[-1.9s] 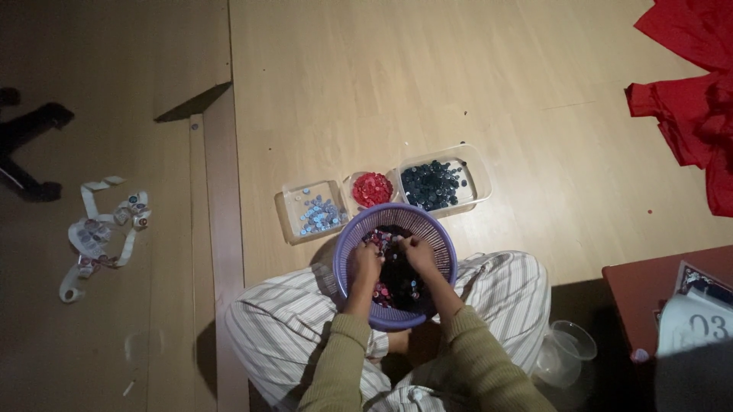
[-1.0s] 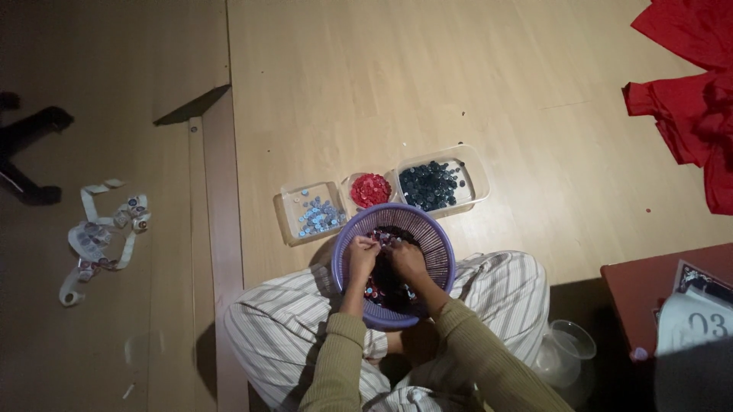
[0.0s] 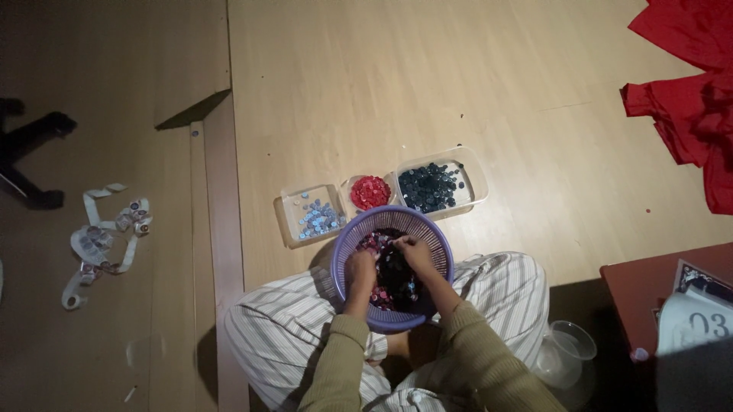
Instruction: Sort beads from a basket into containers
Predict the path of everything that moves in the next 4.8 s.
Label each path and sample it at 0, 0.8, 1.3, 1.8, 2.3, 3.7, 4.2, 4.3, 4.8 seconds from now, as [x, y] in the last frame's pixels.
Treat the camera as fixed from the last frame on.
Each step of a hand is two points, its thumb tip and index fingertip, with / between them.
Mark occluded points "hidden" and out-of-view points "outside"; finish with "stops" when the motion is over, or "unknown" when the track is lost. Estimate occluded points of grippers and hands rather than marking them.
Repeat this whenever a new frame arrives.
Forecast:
left hand: [377, 252]/[371, 260] [382, 238]/[381, 241] [390, 240]/[379, 242] [385, 239]/[384, 241] [380, 234]/[384, 242] [383, 236]/[382, 244] [382, 232]/[389, 243] [383, 232]/[390, 242] [374, 235]/[378, 239]
right hand: [396, 240]/[395, 241] [401, 238]/[399, 239] [397, 238]/[394, 236] [393, 236]/[392, 238] [403, 226]/[389, 233] [383, 241]/[387, 242] [390, 236]/[389, 236] [395, 233]/[392, 233] [408, 231]/[403, 235]

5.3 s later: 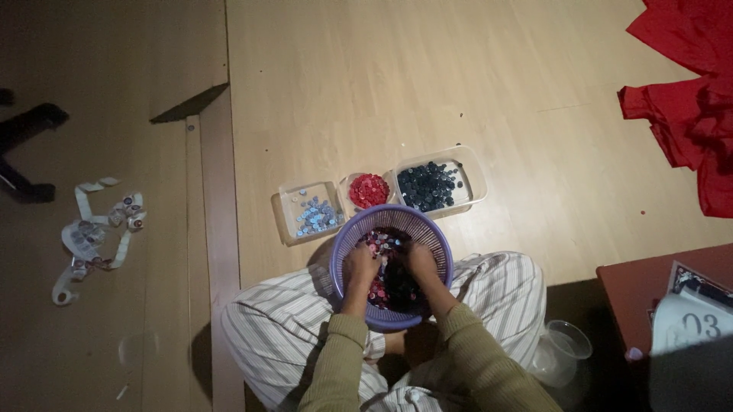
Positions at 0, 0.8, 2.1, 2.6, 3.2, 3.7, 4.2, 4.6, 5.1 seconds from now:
left hand: [383, 258]/[369, 254] [377, 232]/[380, 244] [372, 230]/[377, 243] [386, 235]/[392, 243] [371, 229]/[375, 240] [377, 260]/[368, 260] [377, 259]/[373, 260] [391, 238]/[387, 237] [386, 234]/[385, 236]
right hand: [401, 255]/[407, 252] [392, 238]/[391, 237] [395, 236]/[391, 235] [388, 240]/[389, 235] [397, 247]/[396, 246] [405, 247]/[404, 249] [398, 249]/[398, 244] [389, 233]/[389, 233] [390, 231]/[390, 230]

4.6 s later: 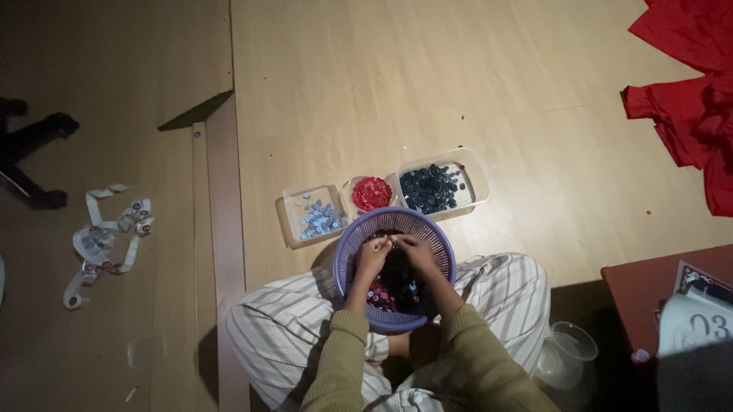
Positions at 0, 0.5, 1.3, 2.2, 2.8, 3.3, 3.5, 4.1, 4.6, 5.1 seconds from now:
left hand: [394, 239]/[390, 239] [389, 236]/[388, 238] [369, 232]/[376, 236] [375, 252]/[370, 253] [389, 230]/[387, 235] [389, 231]/[385, 233] [389, 229]/[386, 233] [387, 247]/[376, 241] [388, 232]/[388, 239] [389, 231]/[391, 238]
right hand: [391, 235]/[392, 235] [392, 232]/[393, 232] [410, 236]/[407, 237] [403, 224]/[401, 233] [393, 236]/[394, 231] [397, 234]/[396, 229] [392, 237]/[393, 233] [407, 225]/[403, 237] [401, 230]/[398, 235] [389, 237]/[391, 232]

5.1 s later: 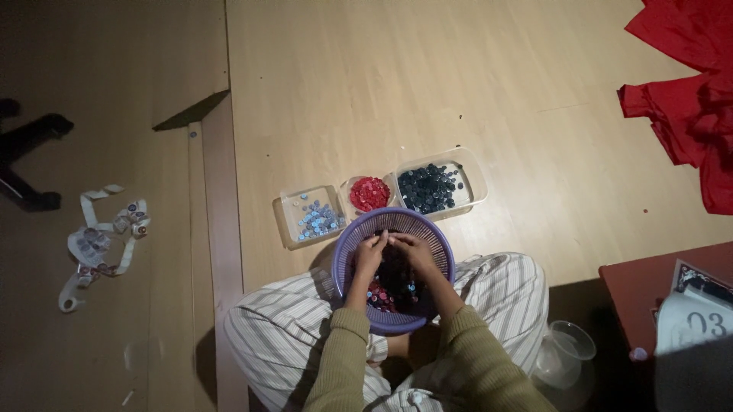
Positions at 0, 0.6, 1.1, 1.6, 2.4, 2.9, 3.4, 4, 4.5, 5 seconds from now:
left hand: [387, 231]/[389, 238] [386, 235]/[388, 244] [381, 233]/[382, 239] [377, 230]/[386, 237] [381, 261]/[376, 264] [392, 238]/[387, 239] [388, 233]/[387, 235] [377, 230]/[384, 238] [373, 230]/[379, 237] [380, 227]/[382, 245]
right hand: [387, 237]/[389, 232] [396, 236]/[395, 234] [399, 234]/[396, 232] [398, 245]/[396, 242] [400, 237]/[395, 238] [401, 229]/[399, 237] [392, 234]/[393, 233] [399, 224]/[398, 239] [377, 276]/[389, 278] [390, 269]/[397, 266]

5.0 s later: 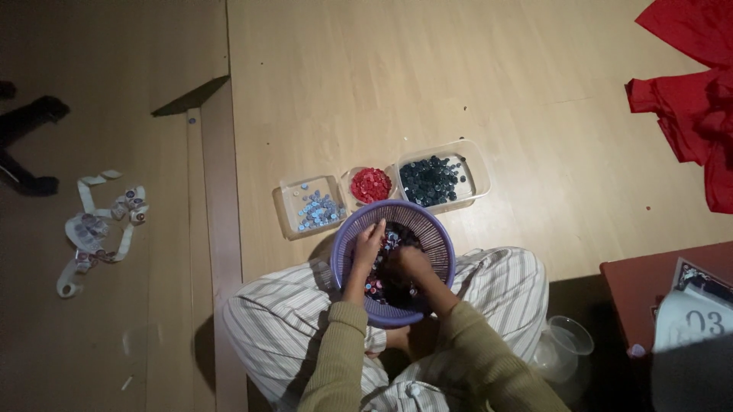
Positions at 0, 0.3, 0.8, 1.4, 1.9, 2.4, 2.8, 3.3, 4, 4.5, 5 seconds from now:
purple plastic basket: [393, 262] [393, 262] [393, 262] [393, 262] [393, 262] [393, 262] [393, 262] [412, 270] [400, 287] [391, 291] [383, 272]
left hand: [382, 219]/[383, 237] [384, 225]/[385, 234] [395, 227]/[394, 226] [367, 219]/[387, 226] [393, 233]/[390, 246] [416, 256]/[405, 270] [418, 264]/[411, 269] [420, 257]/[408, 267] [439, 178]/[444, 186] [434, 184]/[437, 177] [388, 251]/[387, 254]
right hand: [391, 261]/[398, 258] [393, 234]/[392, 238] [395, 229]/[395, 231] [409, 227]/[407, 231] [406, 227]/[402, 240] [439, 190]/[435, 197] [433, 183]/[441, 167] [401, 217]/[398, 199] [383, 249]/[387, 227] [371, 257]/[381, 227] [378, 257]/[378, 251]

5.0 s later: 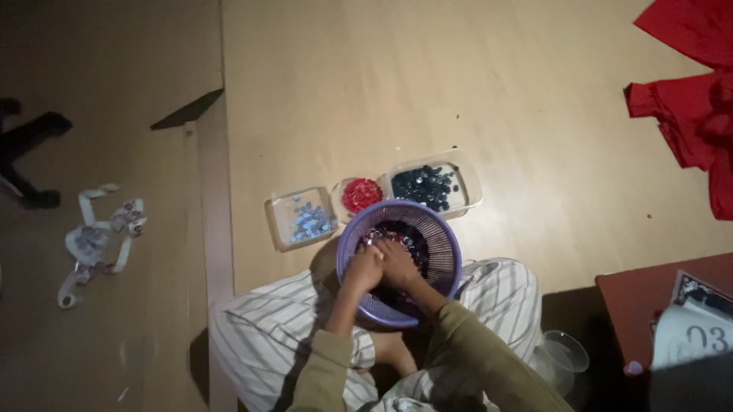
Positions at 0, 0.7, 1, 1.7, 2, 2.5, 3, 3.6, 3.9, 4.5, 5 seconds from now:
left hand: [380, 255]/[379, 258] [383, 281]/[357, 253] [385, 266]/[380, 261] [363, 252]/[365, 252] [366, 255]/[367, 255] [365, 256]/[364, 257] [361, 254]/[363, 255] [362, 258]/[365, 254] [363, 257]/[360, 256] [370, 263]/[365, 263] [362, 259]/[364, 258]
right hand: [371, 262]/[371, 256] [379, 271]/[395, 250] [380, 260]/[386, 254] [383, 248]/[380, 252] [383, 246]/[376, 252] [384, 248]/[380, 254] [371, 255]/[367, 251] [383, 258]/[381, 253] [387, 256]/[384, 251] [391, 259]/[391, 253] [387, 255]/[379, 239]

